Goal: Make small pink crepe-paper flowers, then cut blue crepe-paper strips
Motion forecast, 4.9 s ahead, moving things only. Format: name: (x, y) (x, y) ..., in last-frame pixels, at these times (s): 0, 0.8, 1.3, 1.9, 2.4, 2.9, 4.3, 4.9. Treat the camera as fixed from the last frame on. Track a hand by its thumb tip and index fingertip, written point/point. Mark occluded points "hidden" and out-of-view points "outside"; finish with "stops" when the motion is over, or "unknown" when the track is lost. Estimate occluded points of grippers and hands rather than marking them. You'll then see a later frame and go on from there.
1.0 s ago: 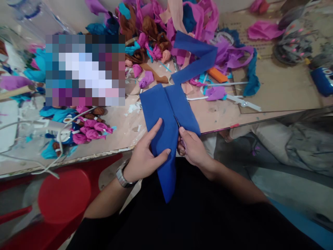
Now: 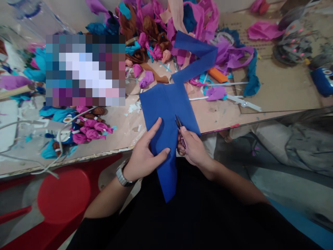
small pink-handled scissors: (180, 129) (179, 131) (178, 130) (176, 132) (175, 139) (178, 145) stops
left hand: (171, 150)/(161, 118) (170, 150)/(161, 118) (169, 148)/(158, 116) (160, 117)/(156, 101) (161, 120)/(156, 101) (165, 138)/(158, 104) (172, 146)/(160, 113) (170, 146)/(155, 116)
right hand: (181, 124)/(178, 140) (180, 126)/(179, 141) (180, 125)/(178, 140) (178, 127)/(172, 141) (176, 136)/(167, 147) (180, 142)/(171, 155) (182, 140)/(175, 155) (181, 140)/(175, 155)

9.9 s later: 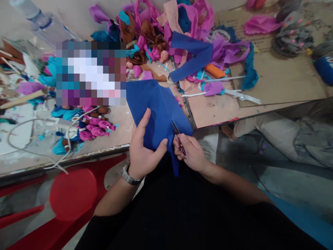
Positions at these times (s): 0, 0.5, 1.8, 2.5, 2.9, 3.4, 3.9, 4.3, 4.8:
blue crepe-paper sheet: (160, 115) (160, 115) (162, 116) (160, 103) (162, 107) (161, 113) (163, 114) (166, 115) (166, 115)
left hand: (168, 140)/(150, 110) (169, 141)/(152, 111) (171, 144)/(155, 113) (161, 122)/(146, 99) (158, 120)/(151, 106) (160, 124)/(151, 102) (165, 129)/(156, 107) stops
right hand: (180, 132)/(177, 148) (180, 131)/(178, 147) (182, 127)/(178, 143) (182, 127)/(176, 141) (181, 134)/(174, 145) (179, 136)/(172, 149) (180, 134)/(171, 148) (181, 134)/(177, 148) (180, 134)/(177, 148)

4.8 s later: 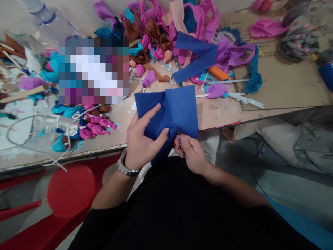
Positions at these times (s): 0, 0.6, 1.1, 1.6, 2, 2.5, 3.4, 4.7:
left hand: (168, 129)/(160, 106) (168, 127)/(159, 104) (170, 129)/(160, 104) (169, 128)/(160, 104) (169, 129)/(160, 105) (170, 131)/(161, 106) (169, 132)/(162, 108) (168, 137)/(163, 112)

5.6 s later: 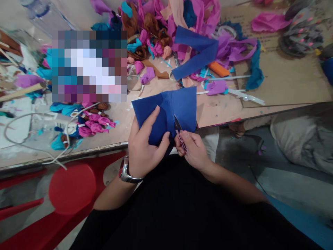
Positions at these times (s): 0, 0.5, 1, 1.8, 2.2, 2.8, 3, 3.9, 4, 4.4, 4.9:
blue crepe-paper sheet: (166, 115) (166, 116) (167, 117) (165, 118) (165, 120) (166, 123) stops
left hand: (167, 134)/(160, 107) (167, 135)/(162, 109) (168, 136)/(163, 111) (163, 132)/(158, 113) (162, 133)/(162, 114) (165, 134)/(159, 115) (164, 133)/(158, 114) stops

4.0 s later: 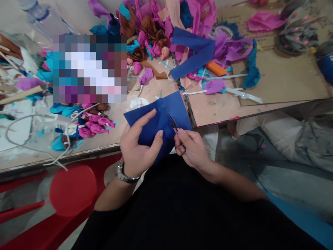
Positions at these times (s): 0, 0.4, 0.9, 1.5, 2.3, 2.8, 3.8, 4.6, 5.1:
blue crepe-paper sheet: (162, 121) (161, 121) (163, 121) (163, 123) (164, 123) (163, 121) (161, 98) (156, 101) (157, 104)
small pink-handled scissors: (175, 127) (175, 127) (176, 127) (176, 126) (176, 122) (173, 120) (169, 89) (148, 43) (146, 46)
left hand: (161, 132)/(154, 112) (161, 132)/(154, 113) (162, 135)/(154, 112) (164, 135)/(156, 112) (164, 137)/(158, 115) (163, 136)/(156, 113) (162, 103)/(152, 79) (143, 59)/(132, 38) (138, 63)/(135, 40)
right hand: (178, 129)/(178, 145) (178, 128)/(178, 146) (181, 126)/(176, 144) (178, 128)/(178, 144) (179, 122)/(176, 139) (176, 120)/(173, 139) (174, 83)/(170, 108) (146, 22)/(150, 59) (145, 35)/(149, 60)

